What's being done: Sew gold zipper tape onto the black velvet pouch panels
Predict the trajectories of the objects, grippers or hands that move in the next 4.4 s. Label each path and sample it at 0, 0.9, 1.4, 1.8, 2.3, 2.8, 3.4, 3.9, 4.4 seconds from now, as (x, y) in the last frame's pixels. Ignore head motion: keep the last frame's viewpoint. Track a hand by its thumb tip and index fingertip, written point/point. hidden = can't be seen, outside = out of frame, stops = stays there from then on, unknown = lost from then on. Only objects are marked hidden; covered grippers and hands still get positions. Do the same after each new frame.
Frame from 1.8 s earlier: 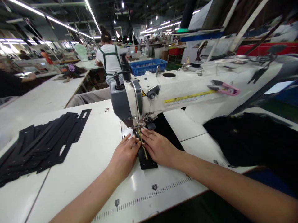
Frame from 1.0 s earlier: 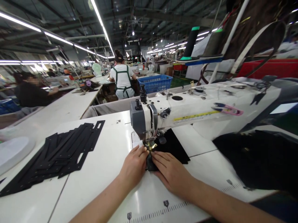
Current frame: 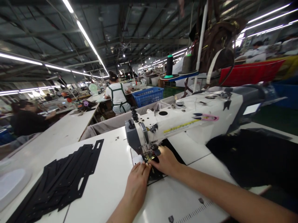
black velvet panel with gold zipper and slotted trim: (163, 158) (165, 158) (165, 154) (166, 155) (166, 152) (164, 154) (163, 151) stops
left hand: (147, 173)/(153, 167) (147, 174)/(152, 167) (149, 167)/(148, 171) (150, 173)/(154, 172) (149, 166)/(152, 164) (149, 174)/(151, 170) (148, 166)/(150, 164) (147, 165)/(149, 164) (147, 163)/(148, 163)
right hand: (151, 159)/(154, 155) (155, 179)/(151, 164) (153, 167)/(153, 169) (157, 173)/(151, 170) (154, 167)/(149, 164) (154, 172)/(151, 164) (153, 164)/(149, 160) (153, 163)/(150, 162) (152, 162)/(150, 162)

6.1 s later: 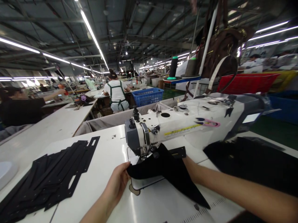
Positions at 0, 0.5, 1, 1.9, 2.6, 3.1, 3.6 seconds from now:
black velvet panel with gold zipper and slotted trim: (167, 168) (170, 174) (171, 173) (168, 171) stops
left hand: (131, 163)/(136, 171) (177, 203)/(185, 188) (151, 179)/(154, 175) (144, 169)/(147, 167) (143, 165)/(145, 165) stops

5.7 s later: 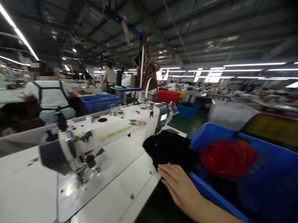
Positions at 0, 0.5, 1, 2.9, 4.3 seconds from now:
black velvet panel with gold zipper: hidden (168, 148) (131, 193) (139, 197) (122, 197)
right hand: (166, 179)/(157, 169) (171, 150)/(174, 151) (140, 178)/(143, 181) (124, 185)/(129, 160) (115, 165)/(119, 161)

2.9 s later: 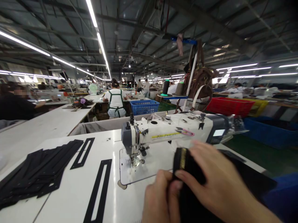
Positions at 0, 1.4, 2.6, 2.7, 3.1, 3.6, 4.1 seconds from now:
black velvet panel with gold zipper: (191, 186) (162, 188) (165, 194) (166, 196) (162, 193) (158, 191) (160, 195)
black slotted zipper trim strip: (99, 192) (99, 192) (99, 192) (99, 192) (102, 193) outside outside
right hand: (178, 171)/(180, 155) (156, 160)/(159, 158) outside outside (143, 209)/(142, 205) (146, 185)/(140, 176) (145, 188)/(139, 177)

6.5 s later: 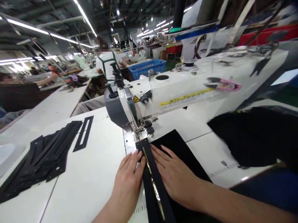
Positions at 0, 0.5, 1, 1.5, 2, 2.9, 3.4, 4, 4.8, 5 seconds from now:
black velvet panel with gold zipper: (175, 177) (166, 159) (165, 160) (166, 158) (165, 151) (167, 150) (162, 141) (161, 138) stops
black slotted zipper trim strip: (154, 183) (149, 167) (148, 167) (149, 165) (149, 158) (146, 154) (144, 145) (140, 141) (145, 144) (147, 144)
left hand: (140, 168)/(148, 159) (139, 152)/(144, 146) (140, 152)/(144, 145) (139, 151)/(144, 145) (139, 147)/(144, 143) (140, 153)/(145, 150) (139, 145)/(142, 143) (133, 153)/(142, 147) (140, 153)/(145, 147) (141, 152)/(145, 147)
right hand: (156, 173)/(143, 158) (152, 156)/(140, 145) (153, 155)/(140, 145) (152, 155)/(141, 144) (152, 159)/(143, 152) (159, 186)/(153, 183) (152, 167)/(149, 169) (150, 150)/(146, 146) (147, 138)/(147, 139) (148, 137)/(148, 136)

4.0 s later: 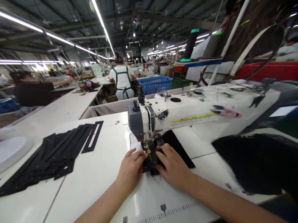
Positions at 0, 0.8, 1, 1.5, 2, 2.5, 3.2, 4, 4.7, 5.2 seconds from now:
black velvet panel with gold zipper: (169, 151) (168, 152) (169, 151) (169, 154) (170, 150) (168, 145) (167, 141) (166, 139) stops
black slotted zipper trim strip: (149, 151) (153, 155) (154, 155) (152, 156) (152, 151) (150, 147) (149, 146) (147, 146) stops
left hand: (141, 162)/(150, 157) (148, 163)/(152, 158) (148, 162)/(152, 158) (149, 169)/(153, 163) (149, 169)/(153, 166) (147, 157)/(152, 155) (144, 155)/(149, 153) (144, 154)/(148, 153) (145, 151)/(146, 152) (144, 151)/(146, 152)
right hand: (157, 162)/(154, 156) (154, 150)/(154, 151) (155, 148)/(155, 147) (160, 176)/(153, 173) (159, 175)/(155, 175) (155, 162)/(153, 164) (154, 155)/(148, 155) (153, 150)/(148, 149) stops

